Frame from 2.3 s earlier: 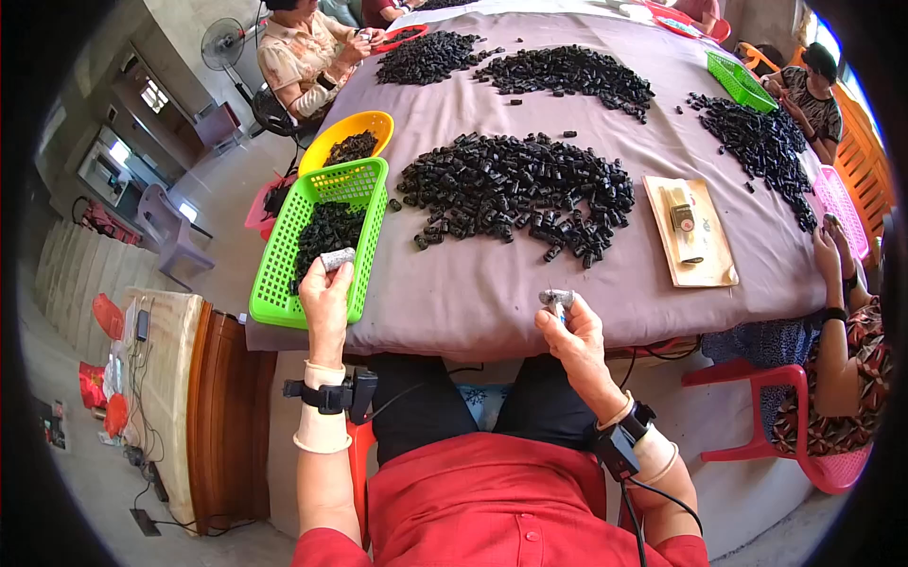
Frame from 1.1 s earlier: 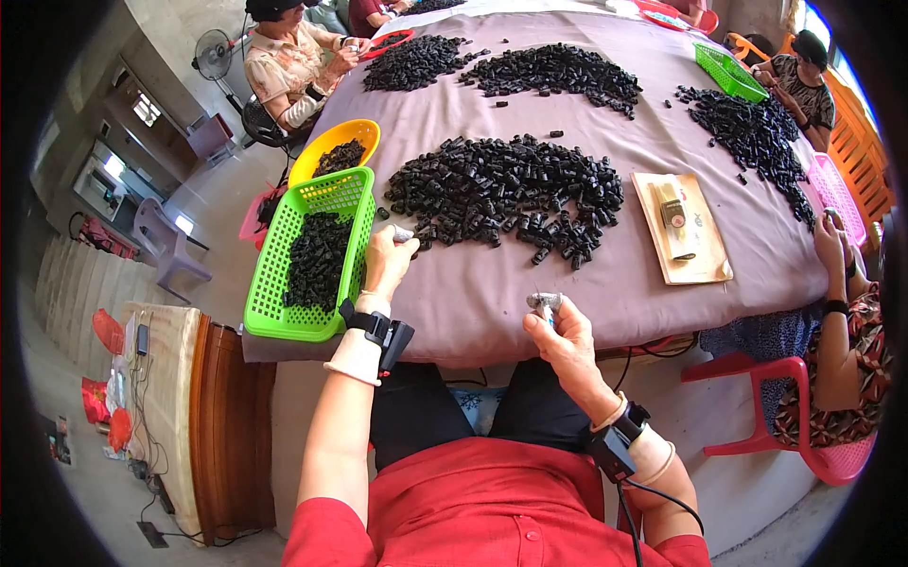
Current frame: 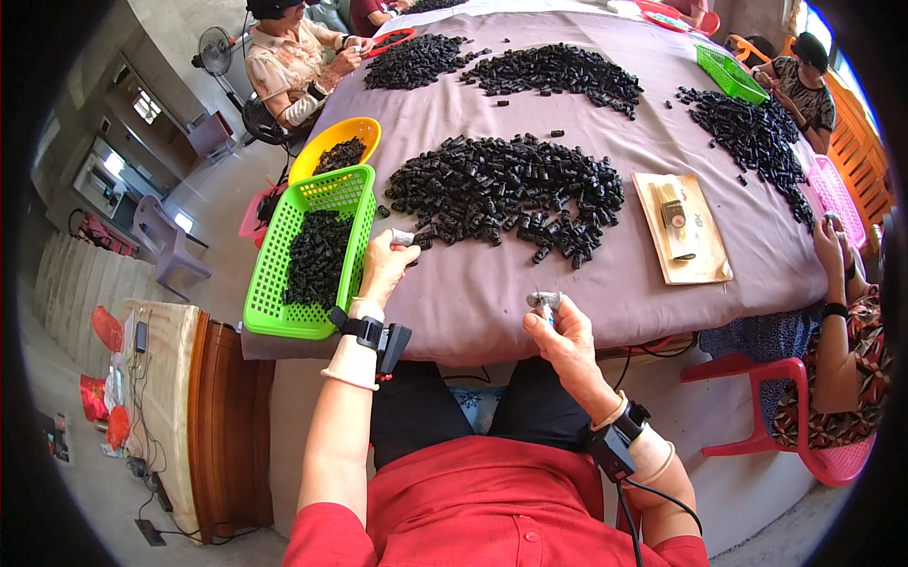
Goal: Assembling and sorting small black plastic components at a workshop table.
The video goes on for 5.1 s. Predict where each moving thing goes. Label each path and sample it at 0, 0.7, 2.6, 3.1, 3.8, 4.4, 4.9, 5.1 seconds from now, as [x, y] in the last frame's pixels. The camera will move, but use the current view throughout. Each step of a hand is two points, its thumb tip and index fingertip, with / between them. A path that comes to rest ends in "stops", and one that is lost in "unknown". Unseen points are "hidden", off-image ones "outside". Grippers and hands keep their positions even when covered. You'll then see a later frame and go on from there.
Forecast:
small black plastic cylinder: hidden hidden hidden hidden hidden hidden [510, 294] [529, 314]
left hand: [419, 249]/[411, 243] [427, 253]/[415, 242] [429, 267]/[418, 245] unknown

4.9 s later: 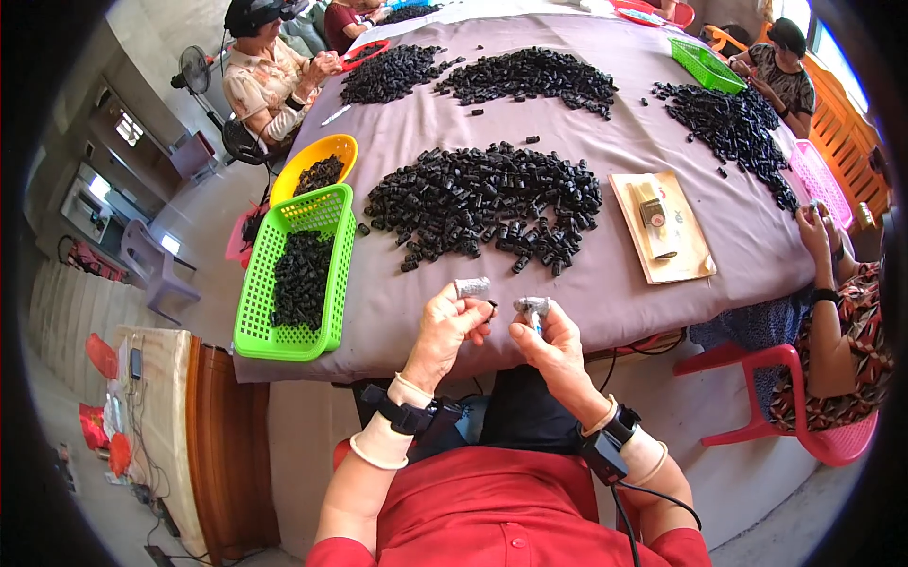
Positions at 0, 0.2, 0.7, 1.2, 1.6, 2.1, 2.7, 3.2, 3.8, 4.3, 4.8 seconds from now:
small black plastic cylinder: [491, 305] [511, 324] [509, 330] stops
left hand: [486, 304]/[484, 287] [505, 323]/[508, 304] [500, 327]/[505, 310] [494, 327]/[501, 310] [495, 325]/[501, 311] [499, 328]/[505, 312] [493, 322]/[501, 309] [492, 324]/[500, 308] [495, 323]/[502, 315] [499, 326]/[502, 319] [499, 330]/[504, 320]

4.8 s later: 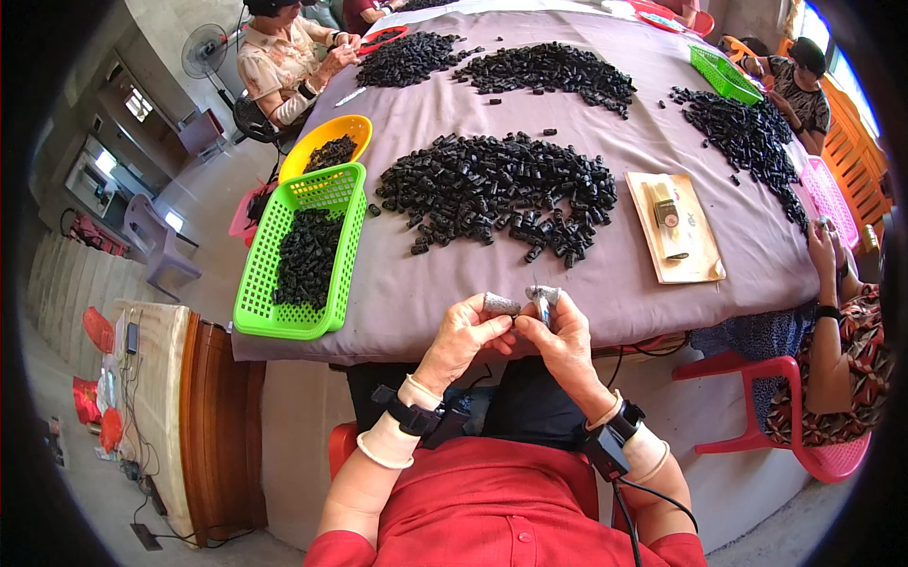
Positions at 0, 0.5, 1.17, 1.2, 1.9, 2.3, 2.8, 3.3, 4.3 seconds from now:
small knife with tape-wrapped handle: [543, 309] [541, 310] [545, 309] [545, 310] [545, 307] [546, 319] [550, 309] [572, 296] [554, 327]
small black plastic cylinder: [512, 322] [512, 323] [513, 318] [512, 318] [513, 318] [514, 329] [518, 318] [544, 294] hidden
small black plastic cylinder: hidden hidden hidden hidden hidden [374, 191] [419, 215] [490, 294] [513, 325]
left hand: [509, 319]/[514, 309] [508, 319]/[515, 309] [496, 308]/[507, 301] [487, 302]/[498, 295] [377, 184]/[383, 183] [354, 175]/[360, 174] [411, 209]/[418, 187] [487, 289]/[494, 246] [504, 314]/[516, 286]
right hand: [522, 319]/[529, 300] [520, 320]/[528, 303] [524, 318]/[528, 304] [524, 317]/[529, 305] [526, 318]/[531, 302] [527, 329]/[531, 319] [532, 318]/[537, 305] [545, 307]/[555, 275] [516, 347]/[533, 283]

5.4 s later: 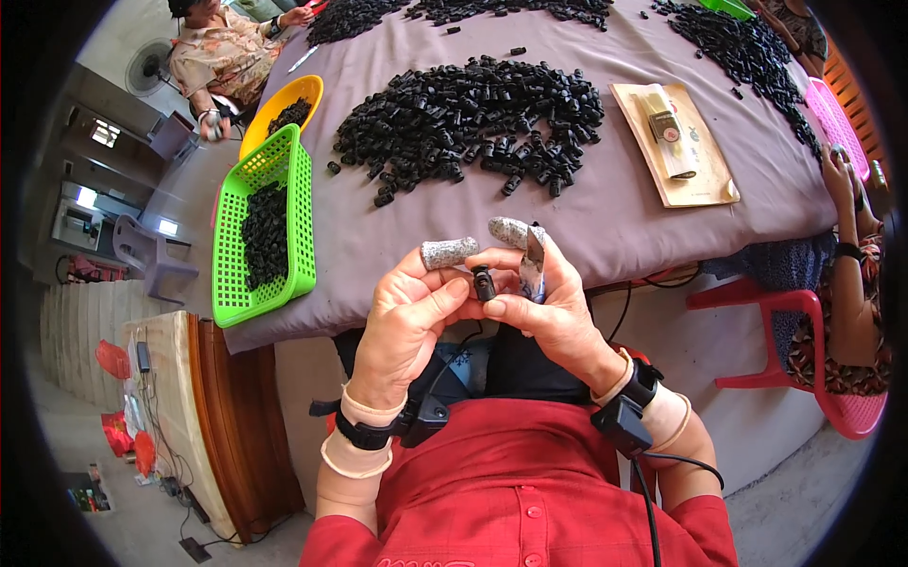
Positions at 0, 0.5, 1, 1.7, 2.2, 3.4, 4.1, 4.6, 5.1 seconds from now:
small knife with tape-wrapped handle: [532, 271] [527, 271] [527, 293] [535, 274] [537, 278] [535, 272] stops
left hand: [465, 279]/[473, 251] [462, 276]/[470, 252] [472, 283]/[466, 261] [461, 286]/[460, 263] [470, 290]/[460, 258] [465, 287]/[463, 263] [471, 280]/[470, 266] stops
right hand: [492, 305]/[498, 227] [499, 306]/[485, 248] [482, 314]/[492, 243] [492, 302]/[483, 252] [486, 305]/[494, 241] [490, 300]/[483, 254] [487, 298]/[478, 266] [493, 291]/[475, 267] [500, 284]/[474, 264]

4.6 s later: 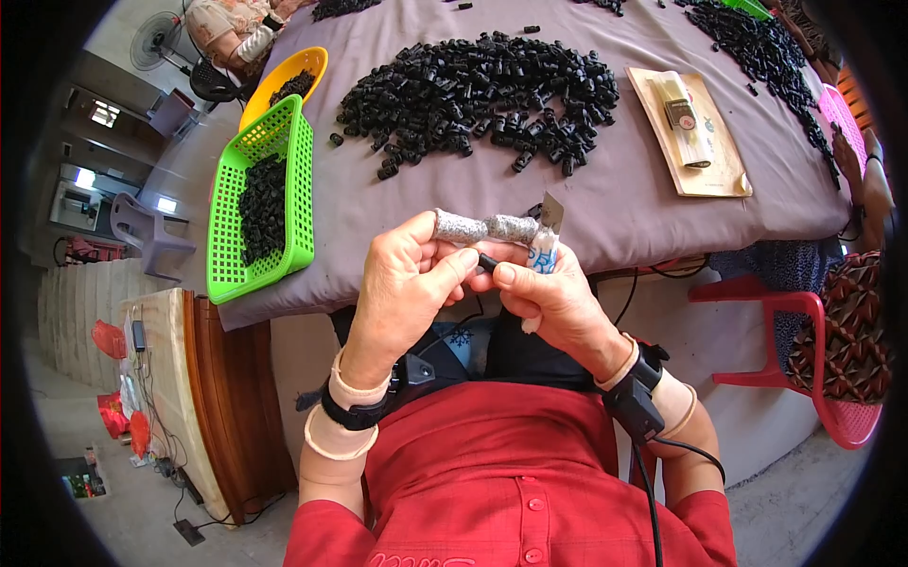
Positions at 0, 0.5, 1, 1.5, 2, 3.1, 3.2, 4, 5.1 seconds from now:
small knife with tape-wrapped handle: [543, 249] [544, 245] [544, 247] [544, 247] [559, 250] [545, 248] [546, 248] [497, 279] [490, 281]
small black plastic cylinder: [485, 262] [490, 258] [493, 257] [492, 257] [494, 260] [486, 260] [487, 259] [453, 254] [454, 253]
left hand: [474, 250]/[480, 242] [479, 249]/[484, 237] [479, 247]/[484, 239] [479, 245]/[486, 237] [480, 256]/[481, 234] [481, 254]/[490, 236] [482, 254]/[491, 237] [435, 249]/[452, 230] [438, 246]/[458, 239]
right hand: [503, 269]/[484, 243] [511, 262]/[483, 240] [516, 258]/[488, 237] [515, 260]/[489, 238] [504, 272]/[504, 222] [499, 277]/[492, 233] [499, 276]/[491, 232] [494, 292]/[485, 254] [492, 294]/[489, 277]

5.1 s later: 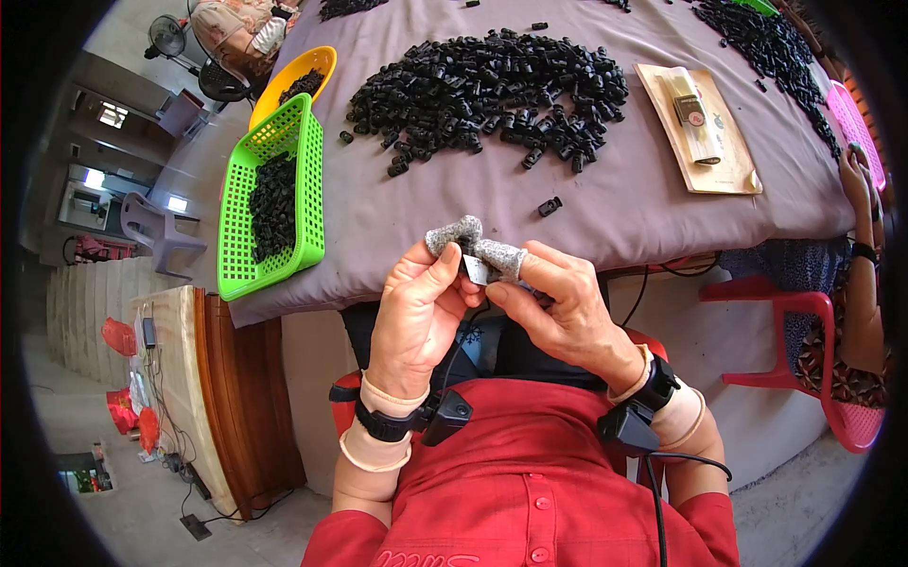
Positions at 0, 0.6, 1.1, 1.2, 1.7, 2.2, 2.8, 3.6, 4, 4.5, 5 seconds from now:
right hand: [502, 291]/[499, 273] [501, 292]/[502, 277] [500, 291]/[503, 281] [494, 296]/[497, 285] [497, 293]/[500, 282] [496, 290]/[504, 283] [494, 292]/[511, 290] [492, 291]/[505, 281] [493, 287]/[513, 284] [491, 292]/[505, 291] [491, 290]/[507, 291]

